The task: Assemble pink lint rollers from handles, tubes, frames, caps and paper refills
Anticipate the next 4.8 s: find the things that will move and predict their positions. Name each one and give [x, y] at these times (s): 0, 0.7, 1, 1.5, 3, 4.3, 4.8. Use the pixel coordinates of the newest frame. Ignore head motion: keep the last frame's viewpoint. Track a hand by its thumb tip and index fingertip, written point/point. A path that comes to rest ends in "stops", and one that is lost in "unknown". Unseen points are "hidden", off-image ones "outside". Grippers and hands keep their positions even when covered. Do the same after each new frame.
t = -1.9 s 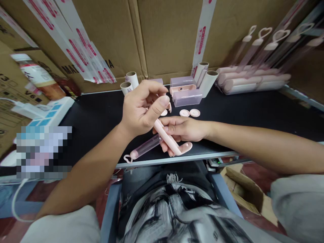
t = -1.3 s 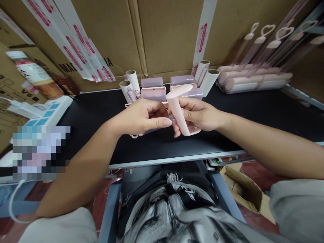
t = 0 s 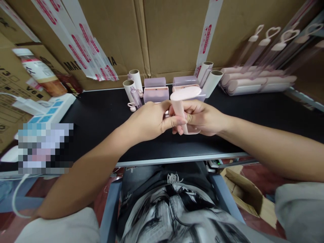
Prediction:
pink roller frame: [183, 108] [174, 112] [212, 95] [189, 101] [190, 107] [192, 110] [194, 107]
translucent purple handle tube: [169, 116] [168, 118] [167, 119] [163, 111] [164, 114] stops
left hand: [191, 122]/[175, 119] [198, 128]/[185, 129] [187, 132]/[159, 127] [183, 123]/[157, 121] [182, 130]/[158, 122] stops
right hand: [180, 117]/[171, 119] [178, 120]/[175, 126] [204, 108]/[192, 111] [192, 100]/[191, 103] [197, 105]/[193, 104] [194, 110]/[192, 108] [193, 107]/[192, 111]

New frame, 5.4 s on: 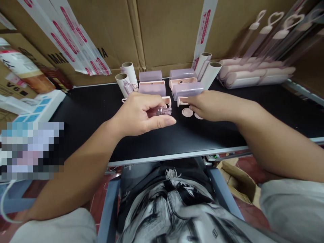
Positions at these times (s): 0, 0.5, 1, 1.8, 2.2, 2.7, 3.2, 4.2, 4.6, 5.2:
translucent purple handle tube: [163, 111] [163, 111] [164, 111] [165, 111] [165, 121] [169, 120] [170, 115] [247, 47] [231, 75] [234, 79]
pink heart-loop handle cap: hidden hidden hidden hidden hidden hidden hidden [164, 107] [203, 83] hidden
round pink end cap: [198, 116] [198, 116] hidden hidden hidden hidden hidden [196, 108] stops
left hand: [178, 128]/[154, 118] [178, 126]/[154, 119] [177, 122]/[154, 119] [178, 123]/[165, 111] [172, 131]/[177, 110] [166, 125]/[165, 122] [171, 118]/[170, 114] [172, 112]/[166, 107] [200, 86]/[198, 84] [203, 86]/[200, 86]

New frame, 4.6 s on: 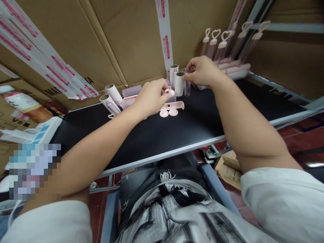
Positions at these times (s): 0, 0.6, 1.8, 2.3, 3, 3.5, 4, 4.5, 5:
translucent purple handle tube: [187, 84] [190, 87] hidden [183, 92] stops
translucent purple handle tube: [114, 110] [114, 110] [114, 110] [114, 110] [114, 110] [114, 110] [114, 110] [113, 112] [144, 106]
left hand: [168, 95]/[167, 94] [177, 93]/[176, 93] [166, 94]/[167, 88] [117, 100]/[119, 100] [96, 95]/[99, 95] [100, 91]/[97, 94] [105, 100]/[109, 97] [112, 102]/[104, 102] [135, 102]/[128, 107]
right hand: [181, 80]/[185, 75] [185, 88]/[187, 81] unknown

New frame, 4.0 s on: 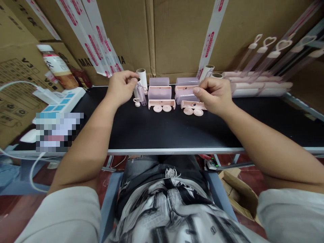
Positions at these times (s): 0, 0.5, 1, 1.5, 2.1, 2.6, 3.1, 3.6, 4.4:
translucent purple handle tube: [142, 95] [141, 95] [180, 94] [193, 106] [178, 109] [177, 110] [177, 109] [178, 109] [178, 113]
pink heart-loop handle cap: [137, 103] [137, 103] [137, 103] [137, 103] [167, 103] [171, 106] [171, 105] [172, 105] [171, 109]
left hand: [136, 81]/[139, 79] [142, 84]/[135, 82] [172, 88]/[160, 92] [141, 94]/[141, 95] [170, 100]/[161, 103] [169, 106]/[165, 108] [169, 106]/[165, 107] [172, 104]/[167, 107] [171, 111]/[165, 112]
right hand: [190, 89]/[202, 97] [190, 90]/[199, 98] [182, 105]/[177, 89] [192, 97]/[189, 108] [178, 116]/[173, 114] [177, 116]/[180, 117] [178, 116]/[175, 114] stops

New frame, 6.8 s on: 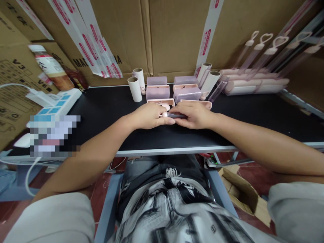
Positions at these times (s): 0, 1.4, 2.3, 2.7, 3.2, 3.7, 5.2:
translucent purple handle tube: [175, 115] [176, 119] [174, 110] [173, 101] [173, 100] [177, 98] [164, 122]
pink heart-loop handle cap: [165, 115] [166, 118] [160, 110] [156, 104] [156, 103] [159, 107] hidden
left hand: [174, 123]/[160, 122] [173, 126]/[161, 119] [170, 118]/[160, 114] [168, 111]/[150, 110] [168, 109]/[151, 110] [171, 115]/[160, 115] [133, 85]/[133, 80]
right hand: [173, 121]/[168, 115] [172, 118]/[174, 125] [179, 104]/[175, 105] [180, 103]/[178, 101] [184, 96]/[183, 103] [187, 95]/[180, 93] [162, 129]/[157, 120]

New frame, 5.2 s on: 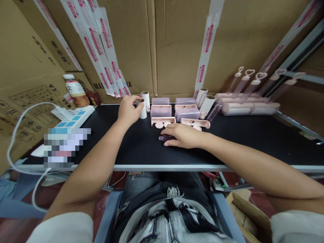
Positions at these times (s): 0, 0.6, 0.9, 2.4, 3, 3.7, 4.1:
white paper refill roll: [142, 109] [151, 98] [174, 107] [178, 106] [175, 109] [176, 106] [179, 103]
round pink end cap: [159, 125] [159, 125] [159, 125] [160, 121] [158, 106] [161, 102] [164, 98]
left hand: [141, 104]/[142, 101] [148, 98]/[142, 98] [165, 111]/[160, 102] [165, 121]/[159, 118] [161, 109]/[155, 101] [152, 99]/[143, 83] [162, 120]/[162, 98]
right hand: [165, 145]/[161, 136] [171, 117]/[171, 105] [175, 117]/[177, 101] [179, 116]/[180, 100] [175, 117]/[178, 105] [176, 114]/[181, 103] [178, 111]/[183, 102]

